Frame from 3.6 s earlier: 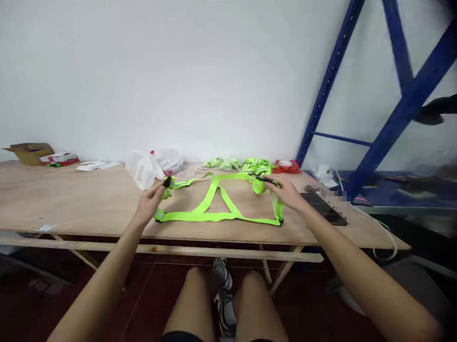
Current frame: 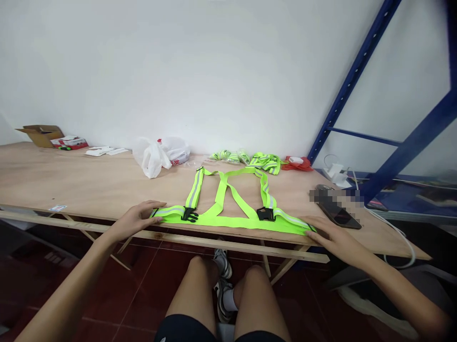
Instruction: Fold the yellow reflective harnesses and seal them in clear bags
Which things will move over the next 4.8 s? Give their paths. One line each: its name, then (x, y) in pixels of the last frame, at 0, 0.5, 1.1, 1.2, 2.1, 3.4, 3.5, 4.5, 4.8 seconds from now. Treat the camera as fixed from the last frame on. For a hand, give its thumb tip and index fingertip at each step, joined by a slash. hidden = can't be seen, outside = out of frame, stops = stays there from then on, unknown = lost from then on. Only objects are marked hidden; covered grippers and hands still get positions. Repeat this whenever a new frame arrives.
yellow reflective harness with black buckle: (230, 204) (231, 202) (239, 200) (239, 202) (231, 204) (232, 205) (233, 205) (238, 203) (238, 203)
left hand: (165, 217)/(168, 205) (194, 219)/(198, 209) (227, 210)/(226, 199) (231, 215)/(229, 203) (165, 214)/(162, 196) (176, 216)/(182, 203) (176, 214)/(183, 201) (190, 224)/(196, 212) (193, 224)/(201, 213)
right hand: (306, 231)/(297, 218) (271, 219)/(265, 210) (270, 214)/(265, 204) (266, 214)/(261, 203) (270, 210)/(266, 201) (216, 216)/(211, 209) (219, 217)/(213, 210) (229, 221)/(221, 212) (228, 227)/(220, 218)

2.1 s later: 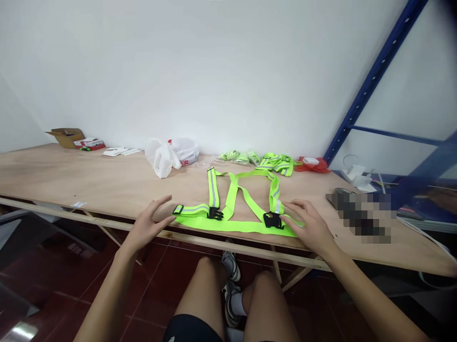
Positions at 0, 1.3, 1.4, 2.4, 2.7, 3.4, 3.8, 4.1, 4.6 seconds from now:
left hand: (175, 215)/(172, 196) (185, 216)/(191, 204) (186, 215)/(192, 202) (199, 226)/(205, 213) (202, 226)/(210, 215) (195, 219)/(202, 211) (191, 221)/(197, 211) (193, 224)/(199, 212) (260, 229)/(268, 216)
right hand: (283, 215)/(279, 204) (226, 218)/(220, 211) (228, 220)/(223, 212) (239, 225)/(230, 214) (237, 230)/(229, 220) (238, 228)/(227, 219) (242, 229)/(231, 219) (244, 233)/(236, 221) (327, 241)/(317, 227)

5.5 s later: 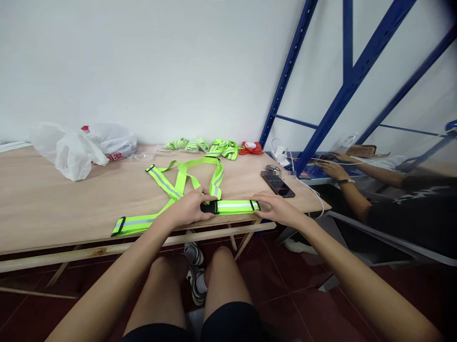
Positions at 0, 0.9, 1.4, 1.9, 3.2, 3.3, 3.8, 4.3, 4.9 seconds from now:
left hand: (212, 214)/(218, 199) (180, 223)/(184, 215) (181, 222)/(185, 206) (185, 215)/(186, 201) (187, 214)/(186, 201) (189, 214)/(188, 201) (189, 215)/(188, 204) (190, 213)/(187, 203) (191, 217)/(192, 206)
right hand: (255, 210)/(247, 200) (218, 216)/(212, 206) (219, 217)/(212, 206) (217, 211)/(209, 202) (216, 211)/(210, 200) (215, 212)/(209, 201) (214, 212)/(209, 202) (214, 209)/(208, 200) (211, 212)/(202, 203)

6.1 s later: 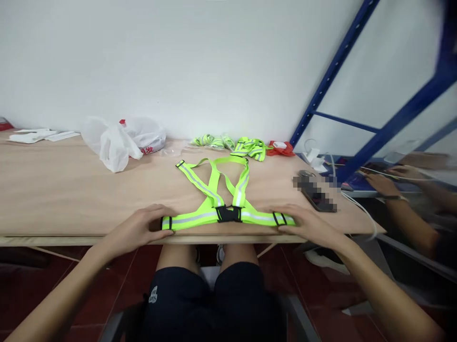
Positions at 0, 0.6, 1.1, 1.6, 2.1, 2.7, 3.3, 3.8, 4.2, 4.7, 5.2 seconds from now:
yellow reflective harness with black buckle: (225, 196) (221, 197) (221, 195) (220, 191) (221, 193) (223, 193) (230, 191) (227, 191) (227, 194) (225, 193) (217, 190)
left hand: (173, 231)/(179, 215) (162, 230)/(171, 214) (163, 218)/(170, 206) (168, 218)/(175, 211) (168, 230)/(172, 220) (166, 207)/(167, 197) (251, 215)/(254, 207) (252, 221)/(253, 214) (253, 235)/(255, 215) (249, 235)/(249, 211) (242, 233)/(240, 219)
right hand: (277, 228)/(267, 210) (283, 224)/(273, 211) (280, 218)/(271, 205) (275, 217)/(267, 211) (272, 220)/(266, 213) (221, 236)/(215, 218) (233, 246)/(222, 238) (274, 225)/(264, 211) (273, 219)/(266, 205) (248, 202)/(242, 186) (209, 212)/(205, 201)

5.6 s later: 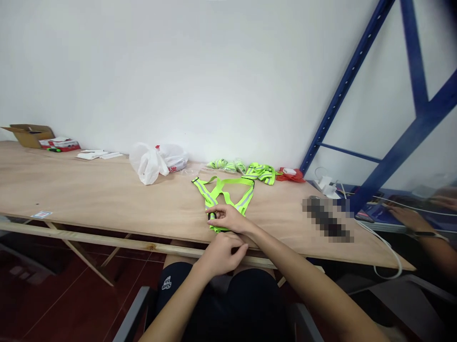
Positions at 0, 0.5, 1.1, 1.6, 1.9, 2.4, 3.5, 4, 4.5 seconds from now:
yellow reflective harness with black buckle: (227, 201) (225, 202) (227, 203) (233, 205) (233, 208) stops
left hand: (246, 244)/(244, 259) (213, 221)/(217, 226) (215, 225)/(215, 230) (230, 243)/(231, 235) (224, 253)/(232, 235) (224, 245)/(232, 242) (237, 229)/(233, 217) (234, 226)/(237, 214) (243, 232)/(244, 218)
right hand: (207, 223)/(204, 213) (213, 228)/(201, 218) (229, 243)/(224, 224) (235, 249)/(229, 226) (240, 246)/(228, 231) (243, 245)/(236, 234) (237, 216)/(239, 217) (239, 219)/(238, 210) (256, 191)/(252, 186)

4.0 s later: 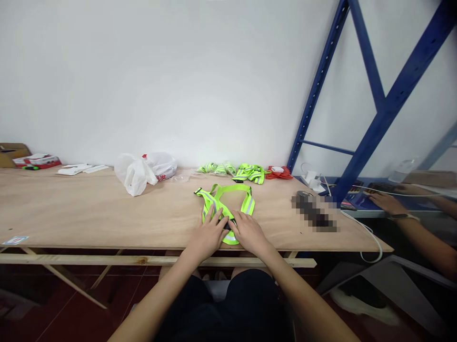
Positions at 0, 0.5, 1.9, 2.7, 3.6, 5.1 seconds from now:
yellow reflective harness with black buckle: (228, 212) (227, 212) (227, 215) (226, 214) (222, 214) (231, 221)
left hand: (226, 229)/(228, 217) (234, 234)/(235, 220) (239, 237)/(236, 225) (241, 241)/(235, 225) (238, 238)/(235, 224) (228, 255)/(233, 235)
right hand: (230, 222)/(229, 213) (247, 192)/(242, 187) (204, 190)/(201, 191) (206, 172)/(205, 172) unknown

